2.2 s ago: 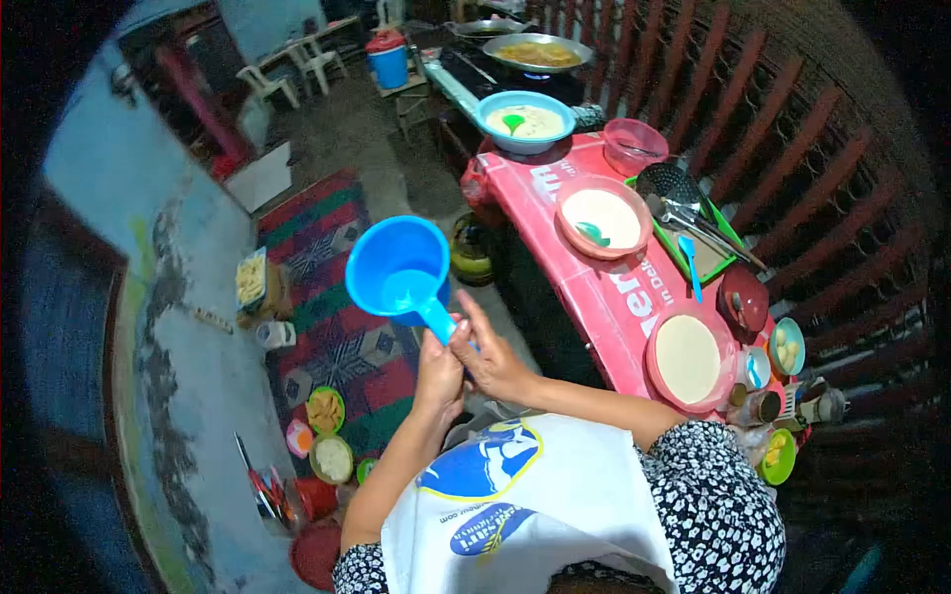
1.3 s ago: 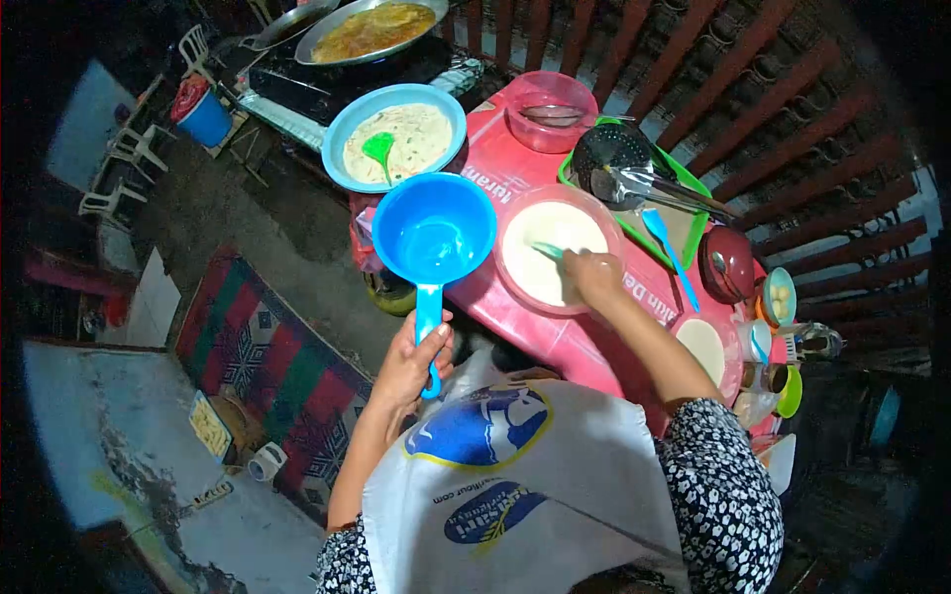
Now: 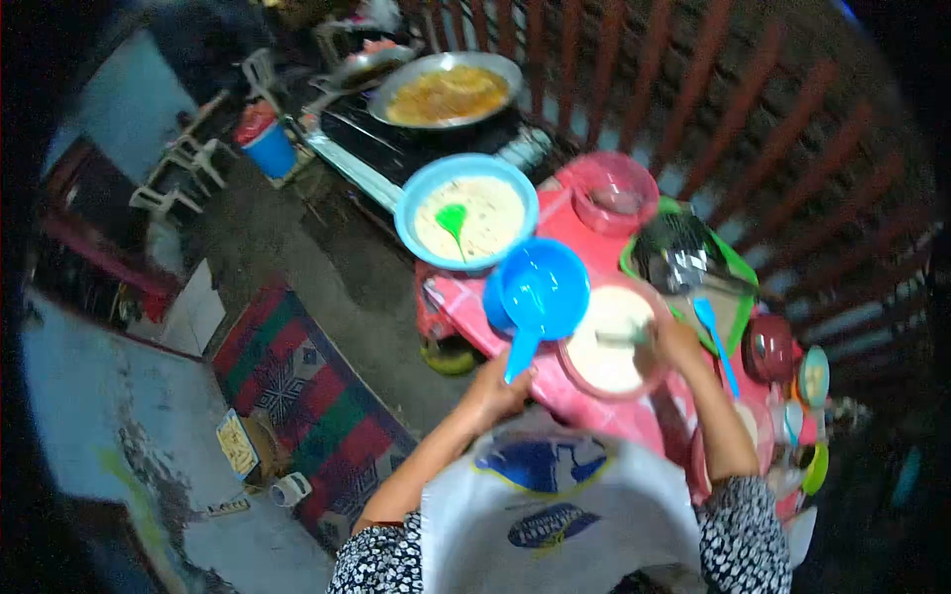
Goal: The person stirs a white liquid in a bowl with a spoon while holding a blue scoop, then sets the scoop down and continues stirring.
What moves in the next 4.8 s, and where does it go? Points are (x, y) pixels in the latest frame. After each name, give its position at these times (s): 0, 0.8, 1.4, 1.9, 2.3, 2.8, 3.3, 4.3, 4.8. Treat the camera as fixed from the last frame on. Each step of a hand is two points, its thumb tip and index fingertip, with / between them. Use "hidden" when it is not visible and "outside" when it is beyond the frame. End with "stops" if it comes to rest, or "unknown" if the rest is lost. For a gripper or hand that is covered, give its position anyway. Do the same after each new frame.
blue plastic water scoop: (538, 296) (553, 287) (543, 289) (541, 292) (540, 293) (546, 291) (549, 290) (556, 284) (558, 270)
small teal plastic spoon: (630, 337) (609, 335) (608, 320) (624, 346) (602, 334) (642, 333) (625, 371) (639, 368) (619, 352)
left hand: (534, 369)/(529, 364) (547, 364)/(542, 364) (539, 368)/(536, 363) (535, 370)/(531, 366) (533, 370)/(530, 366) (539, 369)/(536, 366) (543, 366)/(540, 363) (549, 359)/(544, 355) (545, 346)/(540, 339)
right hand: (649, 336)/(652, 339) (626, 345)/(621, 341) (630, 327)/(626, 325) (642, 340)/(641, 344) (624, 341)/(620, 339) (648, 341)/(646, 335) (639, 377)/(636, 375) (657, 362)/(651, 359) (639, 377)/(639, 371)

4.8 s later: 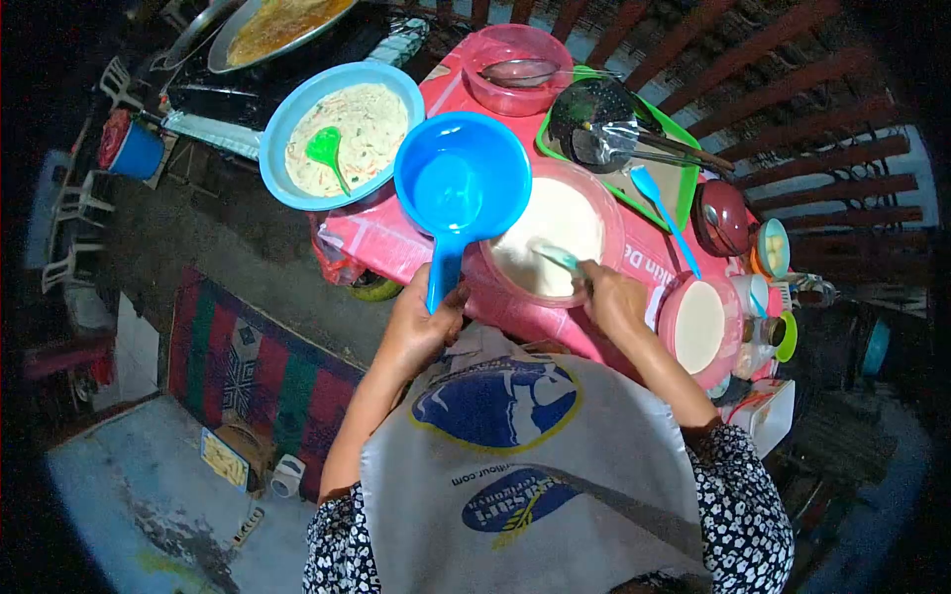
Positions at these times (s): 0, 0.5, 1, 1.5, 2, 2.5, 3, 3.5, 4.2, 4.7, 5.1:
blue plastic water scoop: (461, 186) (464, 172) (455, 173) (447, 190) (450, 215) (449, 236) (469, 228) (490, 206) (454, 206) (445, 226) (457, 217)
small teal plastic spoon: (560, 257) (590, 221) (556, 248) (580, 195) (526, 228) (574, 236) (570, 224) (585, 219) (554, 191) (578, 228) (554, 252)
left hand: (468, 288)/(460, 279) (457, 274)/(449, 263) (446, 275)/(439, 263) (448, 292)/(442, 284) (462, 314)/(455, 311) (470, 328)/(461, 321) (491, 312)/(474, 303) (506, 296)/(491, 289) (470, 295)/(460, 293) (462, 313)/(453, 307) (468, 309)/(456, 294)
right hand: (590, 282)/(588, 274) (600, 249)/(604, 243) (574, 270)/(576, 262) (586, 218)/(594, 216) (553, 244)/(550, 241) (596, 260)/(594, 248) (594, 236)/(593, 232) (608, 233)/(605, 229) (587, 204)/(587, 204) (593, 237)/(601, 234) (570, 254)/(568, 253)

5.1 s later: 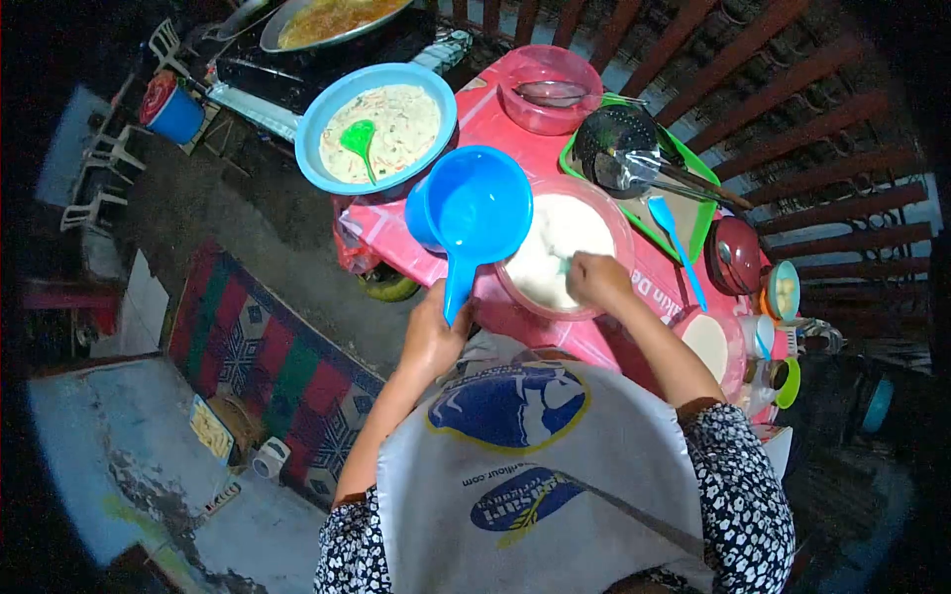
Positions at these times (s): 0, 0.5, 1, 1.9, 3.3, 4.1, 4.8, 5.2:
blue plastic water scoop: (471, 212) (479, 207) (484, 202) (495, 195) (457, 192) (459, 181) (460, 176) (457, 172)
small teal plastic spoon: (563, 266) (590, 243) (589, 258) (590, 257) (564, 247) (594, 236) (565, 239) (566, 267)
left hand: (470, 302)/(461, 286) (473, 293)/(466, 278) (477, 291)/(469, 277) (487, 283)/(477, 271) (451, 293)/(446, 287) (447, 281)/(436, 262) (446, 275)/(435, 265) (444, 271)/(432, 264)
right hand: (578, 269)/(577, 269) (591, 250)/(595, 254) (607, 258)/(604, 258) (606, 258)/(601, 259) (578, 252)/(575, 252) (604, 239)/(604, 239) (567, 245)/(574, 240) (575, 265)/(575, 256)

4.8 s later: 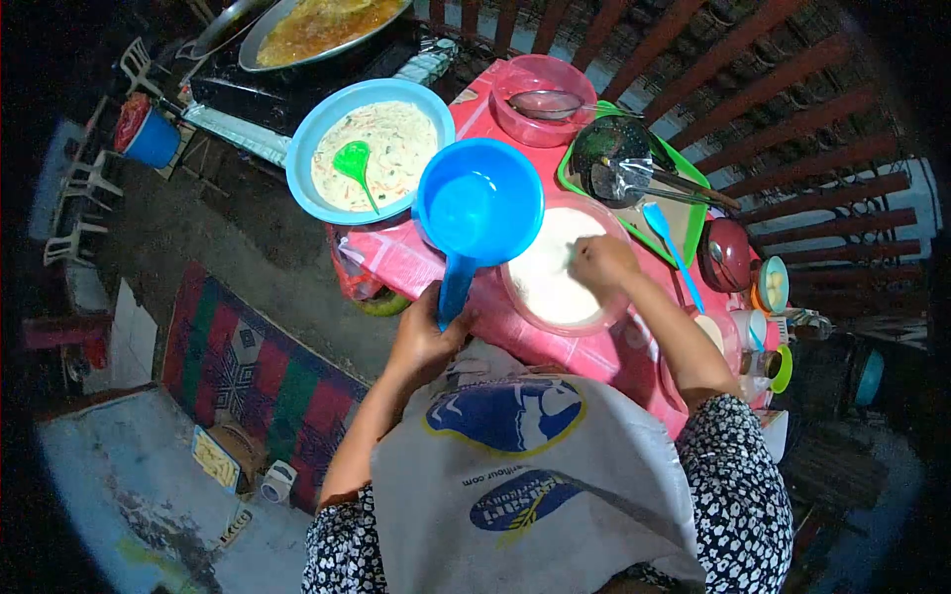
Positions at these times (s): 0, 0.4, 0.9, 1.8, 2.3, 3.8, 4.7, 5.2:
small teal plastic spoon: (572, 258) (574, 285) (564, 259) (564, 268) (582, 240) (585, 241) (588, 244) (573, 287)
right hand: (575, 264)/(580, 258) (583, 284)/(582, 274) (578, 270)/(579, 259) (576, 274)/(579, 267) (584, 256)/(593, 252) (595, 253)/(599, 250) (597, 249)/(598, 243) (587, 289)/(583, 282)

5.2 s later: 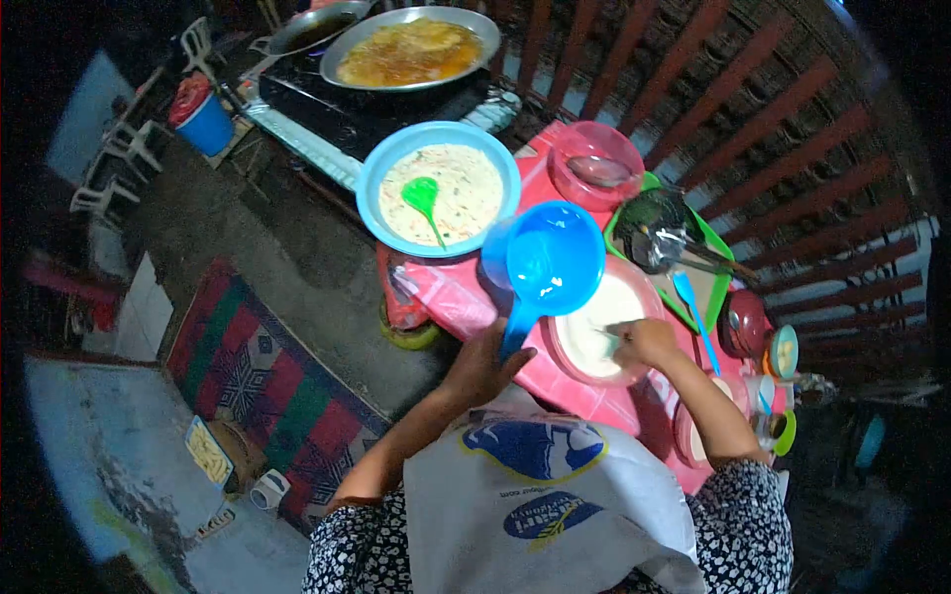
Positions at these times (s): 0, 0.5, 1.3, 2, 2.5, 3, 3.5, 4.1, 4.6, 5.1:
blue plastic water scoop: (545, 266) (550, 266) (546, 265) (548, 263) (554, 269) (565, 269) (563, 266) (530, 266) (527, 277) (520, 274)
small teal plastic spoon: (611, 342) (611, 317) (625, 323) (620, 304) (621, 343) (618, 317) (635, 325) (630, 334) (605, 323) (639, 322)
left hand: (531, 349)/(517, 334) (538, 354)/(523, 339) (537, 350)/(520, 339) (534, 350)/(519, 332) (539, 349)/(527, 331) (543, 347)/(535, 328) (549, 345)/(535, 319) (519, 348)/(507, 334) (513, 356)/(505, 353) (505, 355)/(497, 351)
right hand: (623, 344)/(620, 338) (619, 325)/(620, 313) (629, 324)/(629, 318) (628, 309)/(629, 307) (630, 345)/(628, 335) (630, 327)/(630, 320) (645, 328)/(642, 322) (636, 334)/(638, 331) (611, 328)/(614, 323) (640, 325)/(644, 321)

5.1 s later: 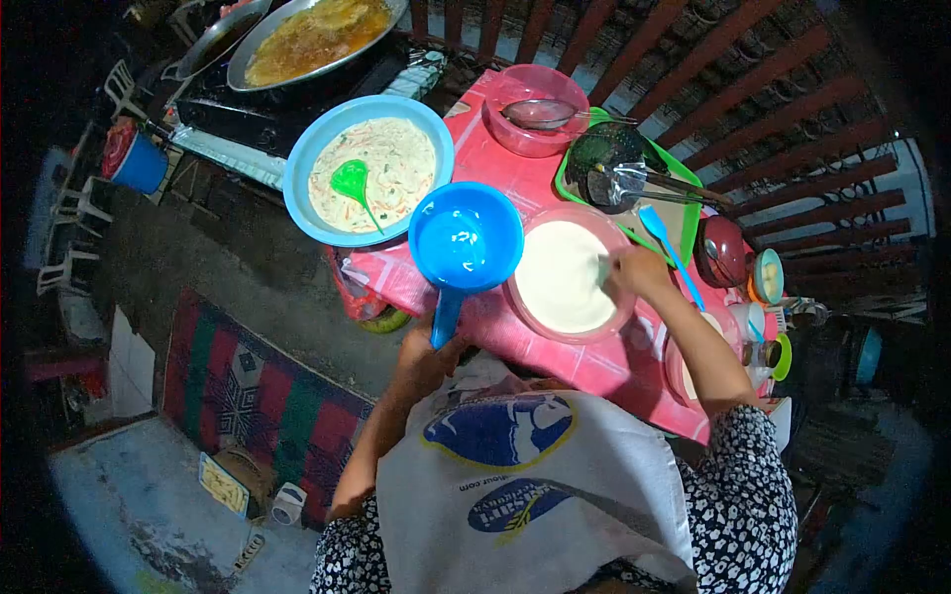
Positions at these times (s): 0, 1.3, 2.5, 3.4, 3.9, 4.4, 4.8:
blue plastic water scoop: (465, 244) (480, 215) stops
small teal plastic spoon: (608, 269) (601, 273) (572, 290) (562, 262) (598, 271) (561, 279) (581, 295)
left hand: (466, 335)/(456, 331) (465, 286)/(467, 273) (398, 387)/(389, 389) (379, 386)/(372, 386) (378, 379)/(372, 382) stops
right hand: (610, 271)/(613, 267) (605, 274)/(606, 267) (581, 294)/(584, 286) (574, 268)/(578, 263) (597, 272)/(597, 265) (577, 281)/(574, 273) (590, 289)/(588, 281)

